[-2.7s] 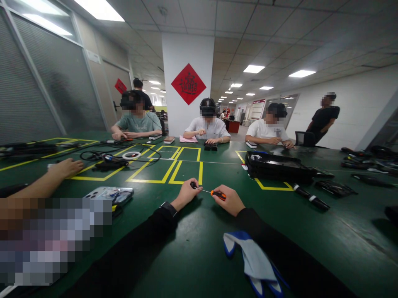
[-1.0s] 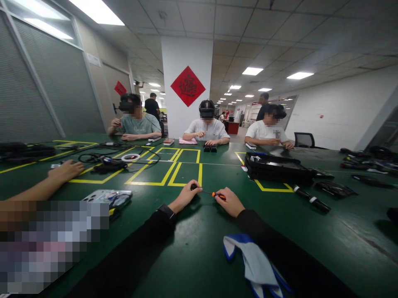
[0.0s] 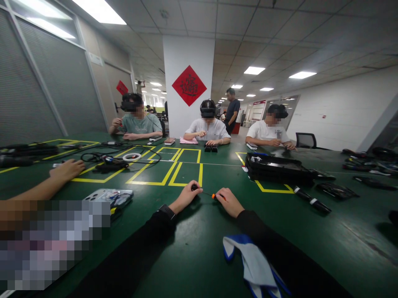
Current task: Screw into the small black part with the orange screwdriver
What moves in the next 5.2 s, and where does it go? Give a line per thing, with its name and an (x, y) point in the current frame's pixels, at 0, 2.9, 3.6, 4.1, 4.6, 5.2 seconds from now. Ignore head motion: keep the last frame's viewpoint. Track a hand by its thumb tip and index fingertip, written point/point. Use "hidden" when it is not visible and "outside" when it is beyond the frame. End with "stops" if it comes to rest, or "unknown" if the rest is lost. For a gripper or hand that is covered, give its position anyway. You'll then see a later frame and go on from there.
right hand: (217, 196)/(216, 198) (231, 269)/(221, 271) (216, 200)/(215, 194) (216, 200)/(216, 197) stops

